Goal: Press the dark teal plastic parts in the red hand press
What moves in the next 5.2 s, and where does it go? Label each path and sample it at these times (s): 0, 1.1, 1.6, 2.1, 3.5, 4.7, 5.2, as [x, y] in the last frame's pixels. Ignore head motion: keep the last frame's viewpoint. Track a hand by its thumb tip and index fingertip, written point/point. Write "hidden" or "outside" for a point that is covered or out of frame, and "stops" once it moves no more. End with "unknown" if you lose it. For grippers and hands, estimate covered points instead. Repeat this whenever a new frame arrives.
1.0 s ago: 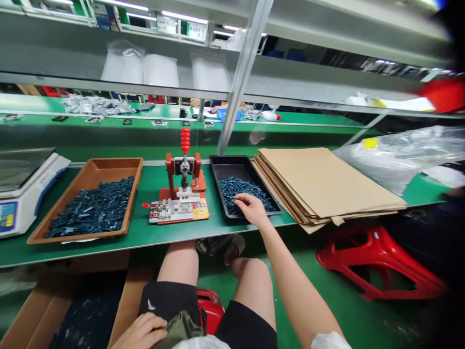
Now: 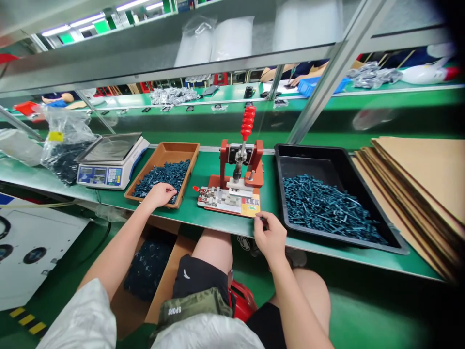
red ribbed press lever: [248, 121] [248, 121] [248, 121] [248, 121] [248, 121] [244, 161] [247, 121]
small red-tipped toggle clamp handle: [195, 188] [195, 188] [195, 188] [195, 188] [206, 187] hidden hidden
dark teal plastic pin: [260, 218] [258, 212] [256, 210] [239, 200] hidden hidden hidden
dark teal plastic body piece: hidden [224, 188] [232, 197] [229, 198] hidden hidden hidden
left hand: [177, 192]/[175, 194] [223, 189]/[227, 189] [230, 194]/[232, 195] [231, 204]/[229, 197] [219, 191]/[217, 182] [276, 179]/[277, 165] [237, 168]/[225, 138]
right hand: [258, 217]/[255, 217] [260, 216]/[254, 215] [256, 214]/[253, 209] [244, 200]/[240, 198] [239, 198]/[234, 195] unknown

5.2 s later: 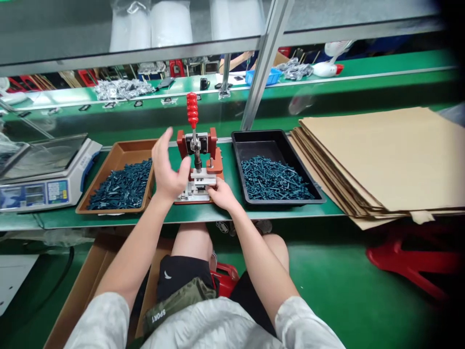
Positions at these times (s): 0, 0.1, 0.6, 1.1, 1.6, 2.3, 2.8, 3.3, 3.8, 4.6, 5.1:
dark teal plastic body piece: hidden hidden hidden [167, 261] [124, 208] hidden hidden hidden hidden hidden hidden
dark teal plastic pin: hidden hidden hidden hidden hidden [265, 176] [218, 189] [199, 204] [214, 197] [217, 192] [216, 193]
dark teal plastic body piece: hidden hidden hidden hidden hidden hidden [124, 183] [194, 204] [193, 199] [190, 183] [197, 186]
left hand: [193, 160]/[176, 132] [187, 177]/[177, 160] [171, 194]/[162, 186] [160, 251]/[166, 248] [131, 208]/[134, 202] [134, 189]/[135, 189] [122, 183]/[123, 180] [204, 204]/[202, 204] [195, 197]/[195, 195] [192, 185]/[194, 188] [199, 186]/[200, 187]
right hand: [206, 188]/[204, 182] [205, 188]/[202, 181] [210, 185]/[204, 181] [195, 244]/[189, 238] [252, 185]/[254, 187] [264, 175]/[262, 173] [220, 189]/[215, 190] [202, 207]/[193, 204] [215, 200]/[207, 193] [218, 194]/[213, 192] [219, 195]/[214, 193]

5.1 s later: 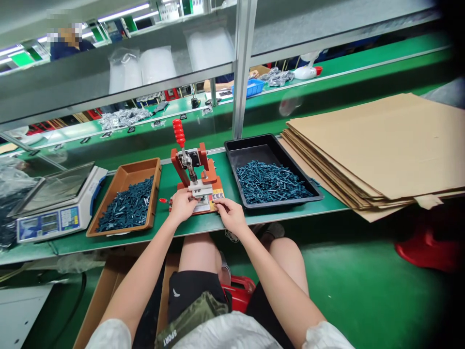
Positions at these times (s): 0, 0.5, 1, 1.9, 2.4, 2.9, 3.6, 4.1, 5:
red ribbed press lever: [179, 133] [179, 133] [179, 133] [179, 133] [179, 133] [181, 170] [180, 138] stops
small red-tipped toggle clamp handle: [163, 201] [163, 201] [163, 201] [162, 202] hidden hidden [176, 195] [163, 203] [161, 202]
dark teal plastic pin: [215, 203] [217, 198] [202, 201] hidden hidden hidden hidden hidden hidden
dark teal plastic body piece: [197, 198] [197, 200] [197, 202] hidden hidden hidden hidden hidden [194, 226]
left hand: [198, 197]/[200, 198] [198, 197]/[198, 193] [199, 205]/[198, 198] [171, 191]/[168, 185] [179, 181]/[178, 173] [195, 170]/[191, 161] [185, 197]/[181, 189] [177, 211]/[166, 203] [186, 240]/[192, 233]
right hand: [218, 204]/[213, 202] [217, 201]/[215, 197] [203, 198]/[197, 194] [204, 199]/[198, 197] [206, 197]/[201, 194] [208, 199]/[199, 193] [204, 199]/[200, 192] [206, 196]/[199, 191] [197, 224]/[194, 227]

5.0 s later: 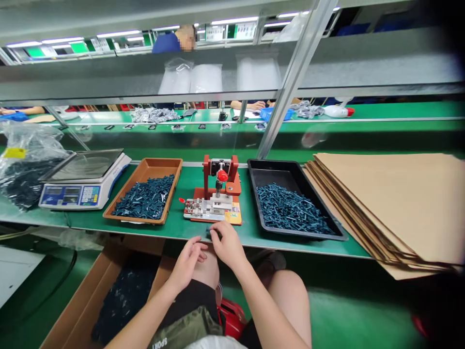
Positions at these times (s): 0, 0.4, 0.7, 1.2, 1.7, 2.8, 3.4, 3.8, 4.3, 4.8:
red ribbed press lever: [222, 176] [222, 176] [222, 171] [228, 136] [225, 141] stops
dark teal plastic body piece: [209, 232] [187, 259] [163, 270] hidden hidden hidden hidden hidden hidden hidden
dark teal plastic pin: hidden hidden hidden hidden hidden [291, 205] [242, 215] [237, 216] [235, 219] [232, 219]
dark teal plastic body piece: hidden hidden hidden hidden hidden hidden hidden hidden [197, 204] [214, 203]
left hand: [200, 244]/[202, 238] [188, 251]/[190, 251] [166, 265]/[165, 266] [145, 297]/[142, 295] [134, 298]/[130, 300] [150, 197]/[151, 201] [143, 194]/[144, 194] [143, 193]/[145, 186] [194, 207]/[196, 206] [215, 204]/[215, 205]
right hand: [213, 231]/[208, 233] [218, 222]/[217, 209] [213, 174]/[213, 160] [222, 131]/[218, 130] [257, 202]/[255, 198] [291, 206]/[288, 204] [242, 214]/[241, 212] [238, 219]/[236, 215] [234, 219]/[237, 222] [233, 218]/[231, 216]

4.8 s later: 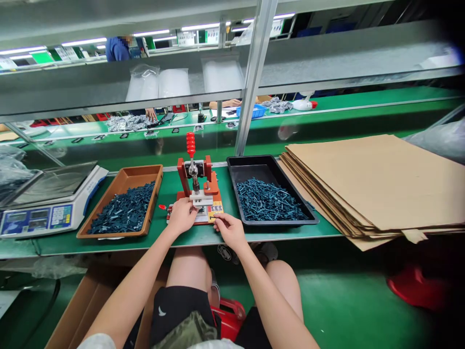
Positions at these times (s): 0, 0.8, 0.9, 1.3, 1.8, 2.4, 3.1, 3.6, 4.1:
red ribbed press lever: [190, 144] [190, 144] [190, 144] [190, 144] [190, 144] [190, 144] [194, 176] [190, 144] [190, 144]
dark teal plastic pin: [214, 220] [211, 207] hidden hidden hidden hidden hidden hidden hidden
left hand: [197, 207]/[198, 207] [196, 210]/[197, 208] [197, 214]/[198, 209] [197, 215]/[198, 212] [196, 215]/[198, 211] [186, 196]/[182, 188] [208, 173]/[211, 161] [185, 194]/[178, 179] [170, 206]/[166, 202]
right hand: [214, 219]/[212, 217] [210, 211]/[209, 211] [206, 210]/[204, 209] [203, 210]/[199, 208] [204, 209]/[198, 205] [205, 207]/[202, 205] [208, 208]/[202, 204] [204, 209]/[200, 202] [207, 205]/[202, 200]

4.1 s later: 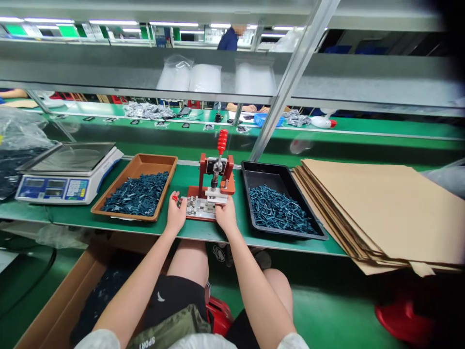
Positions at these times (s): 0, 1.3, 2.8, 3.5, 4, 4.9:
dark teal plastic pin: hidden hidden [225, 218] [227, 214] [228, 215] [215, 207]
dark teal plastic body piece: hidden hidden [194, 206] [201, 196] [208, 204] [208, 207]
left hand: [184, 198]/[179, 193] [155, 193]/[154, 195] [198, 210]/[196, 206] [204, 199]/[205, 200] [208, 202]/[209, 202] [208, 211]/[210, 205]
right hand: [219, 203]/[215, 198] [269, 203]/[262, 202] [225, 217]/[223, 216] [227, 216]/[226, 216] [227, 217]/[226, 217] [213, 205]/[210, 201]

